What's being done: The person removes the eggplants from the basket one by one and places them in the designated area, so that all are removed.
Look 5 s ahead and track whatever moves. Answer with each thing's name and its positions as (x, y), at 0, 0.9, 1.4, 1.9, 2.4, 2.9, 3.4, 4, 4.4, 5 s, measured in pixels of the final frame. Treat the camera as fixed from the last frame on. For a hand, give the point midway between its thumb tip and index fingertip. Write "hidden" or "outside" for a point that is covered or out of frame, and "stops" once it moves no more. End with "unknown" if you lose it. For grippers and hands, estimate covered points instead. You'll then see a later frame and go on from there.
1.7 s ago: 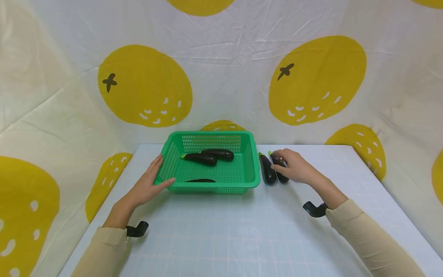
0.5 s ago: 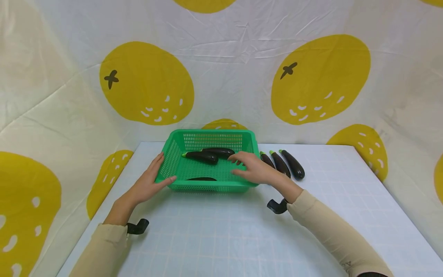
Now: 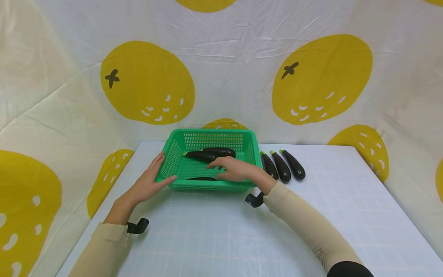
dark purple eggplant: (201, 179) (197, 178) (196, 177) (195, 171) (200, 160) (207, 153) (221, 148) (243, 144) (253, 146) (268, 149)
right hand: (210, 174) (203, 179) (202, 178) (202, 174) (207, 165) (215, 159) (229, 154) (251, 151) (260, 153) (276, 157)

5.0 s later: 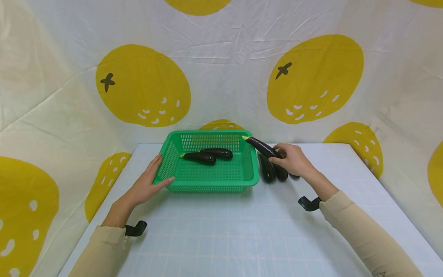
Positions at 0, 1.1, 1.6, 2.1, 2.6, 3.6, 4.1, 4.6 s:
dark purple eggplant: (264, 148) (297, 148) (303, 154) (302, 157) (301, 159) stops
right hand: (272, 156) (305, 155) (311, 160) (312, 165) (310, 166) (304, 159) (279, 158) (256, 159)

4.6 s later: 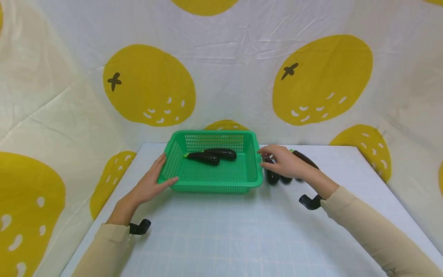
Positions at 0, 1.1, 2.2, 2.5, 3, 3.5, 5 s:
dark purple eggplant: (203, 158) (203, 158) (201, 158) (201, 158) (199, 157) (194, 156) (228, 154)
right hand: (260, 160) (208, 148) (204, 159) (204, 159) (203, 158) (200, 157) (235, 157)

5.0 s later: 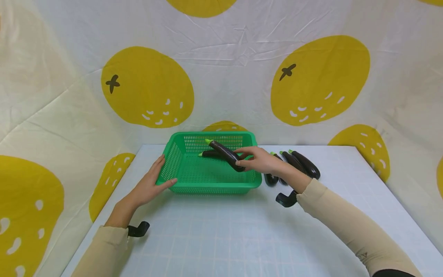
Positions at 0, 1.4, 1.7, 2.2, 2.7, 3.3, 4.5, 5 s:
dark purple eggplant: (227, 155) (264, 156) (276, 158) (298, 156) (319, 155) (320, 161) stops
right hand: (234, 158) (274, 163) (286, 165) (307, 163) (327, 161) (330, 166) (329, 165) (309, 159)

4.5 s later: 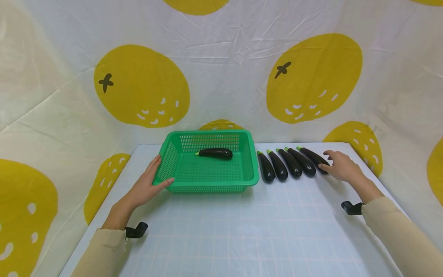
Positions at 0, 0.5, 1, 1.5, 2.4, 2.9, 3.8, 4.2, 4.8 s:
dark purple eggplant: (215, 154) (215, 154) (215, 154) (215, 154) (215, 154) (215, 154) (211, 155) (204, 151) (209, 143)
right hand: (324, 161) (304, 156) (283, 148) (258, 145) (220, 143) (219, 147) (217, 155) (211, 152) (216, 146)

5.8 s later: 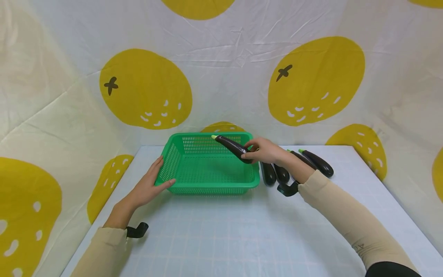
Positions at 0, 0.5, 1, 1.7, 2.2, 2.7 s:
dark purple eggplant: (234, 148) (254, 146) (299, 139) (330, 152) (331, 156) (331, 161)
right hand: (242, 153) (263, 154) (308, 147) (342, 160) unknown

